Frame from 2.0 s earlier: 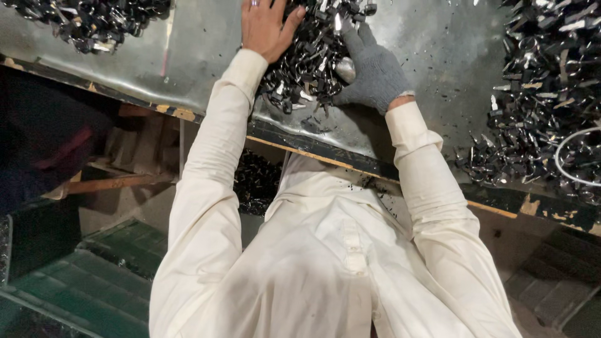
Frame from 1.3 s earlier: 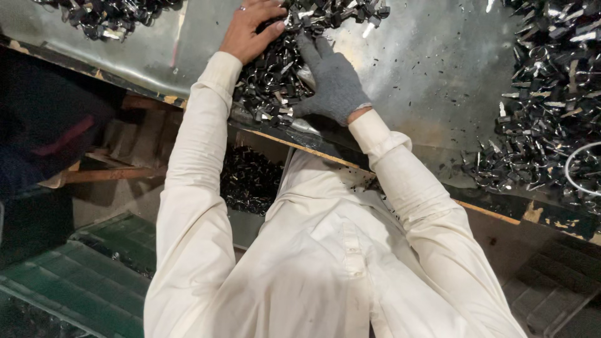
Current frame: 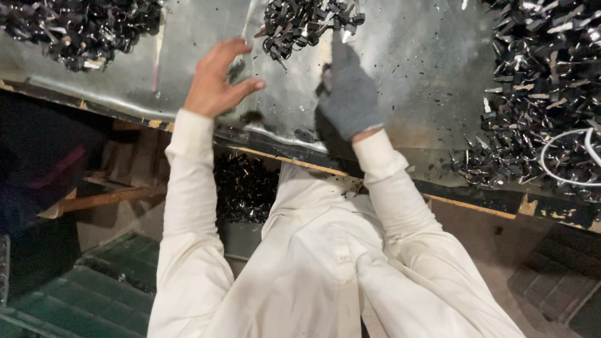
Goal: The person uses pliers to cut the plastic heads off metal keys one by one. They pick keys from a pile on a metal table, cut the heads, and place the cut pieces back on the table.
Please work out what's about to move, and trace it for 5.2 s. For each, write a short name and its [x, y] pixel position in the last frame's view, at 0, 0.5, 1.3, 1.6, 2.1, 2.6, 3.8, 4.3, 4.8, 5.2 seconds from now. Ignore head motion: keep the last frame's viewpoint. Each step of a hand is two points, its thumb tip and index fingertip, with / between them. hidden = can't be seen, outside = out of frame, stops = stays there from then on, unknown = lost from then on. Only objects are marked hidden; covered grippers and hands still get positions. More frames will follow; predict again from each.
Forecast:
small bunch of black-headed keys: [305, 23] [313, 41] [224, 134] [239, 197] hidden hidden hidden hidden hidden hidden
cutting tool with wrapped gray handle: [327, 77] [341, 41] [235, 139] [290, 149] [383, 165] [477, 181] [474, 153] [441, 157] [442, 156] [425, 155]
pair of black-headed keys on a ring: hidden hidden hidden hidden hidden hidden [454, 142] [424, 132] [422, 136] [419, 134]
left hand: [264, 83]/[248, 46] [330, 14]/outside [222, 120]/[225, 98] [164, 181]/[165, 171] [297, 130]/[304, 124] [490, 130]/[532, 118] [432, 151]/[447, 145] [410, 143]/[420, 139] [409, 141]/[416, 135] [399, 142]/[417, 132]
right hand: [318, 83]/[335, 34] [325, 69]/[353, 1] [237, 151]/[233, 116] [221, 198]/[196, 186] [403, 151]/[419, 131] [458, 173]/[484, 165] [453, 156]/[477, 149] [437, 156]/[446, 143] [435, 155]/[446, 145] [423, 153]/[429, 140]

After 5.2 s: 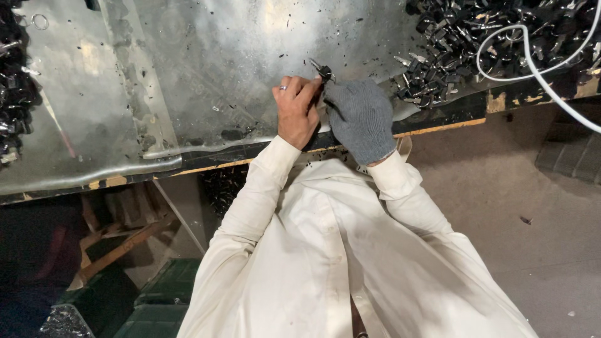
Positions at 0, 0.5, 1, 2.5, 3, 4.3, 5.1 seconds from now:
cutting tool with wrapped gray handle: [332, 105] [333, 96] [331, 114] [358, 95] [335, 111] hidden hidden
left hand: [310, 97]/[320, 79] [309, 103]/[318, 85] [311, 99]/[305, 77] [328, 94]/[329, 82] [314, 104]/[319, 99] [305, 103]/[314, 91] [308, 105]/[296, 80]
right hand: [330, 104]/[326, 88] [328, 101]/[328, 88] [328, 119]/[329, 99] [354, 103]/[369, 73] [331, 114]/[332, 98] [325, 114]/[323, 100] [321, 115]/[322, 97]

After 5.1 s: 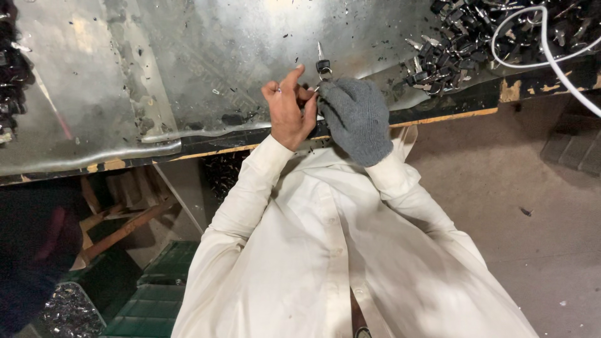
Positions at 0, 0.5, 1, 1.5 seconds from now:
cutting tool with wrapped gray handle: hidden hidden [332, 106] [376, 109]
pair of black-headed keys on a ring: [323, 75] [322, 77] [312, 69] [303, 76]
left hand: [311, 94]/[299, 67] [313, 94]/[301, 70] [302, 89]/[296, 72] [299, 90]/[298, 70]
right hand: [326, 105]/[327, 86] [326, 105]/[327, 88] [327, 111]/[327, 89] [380, 104]/[377, 75]

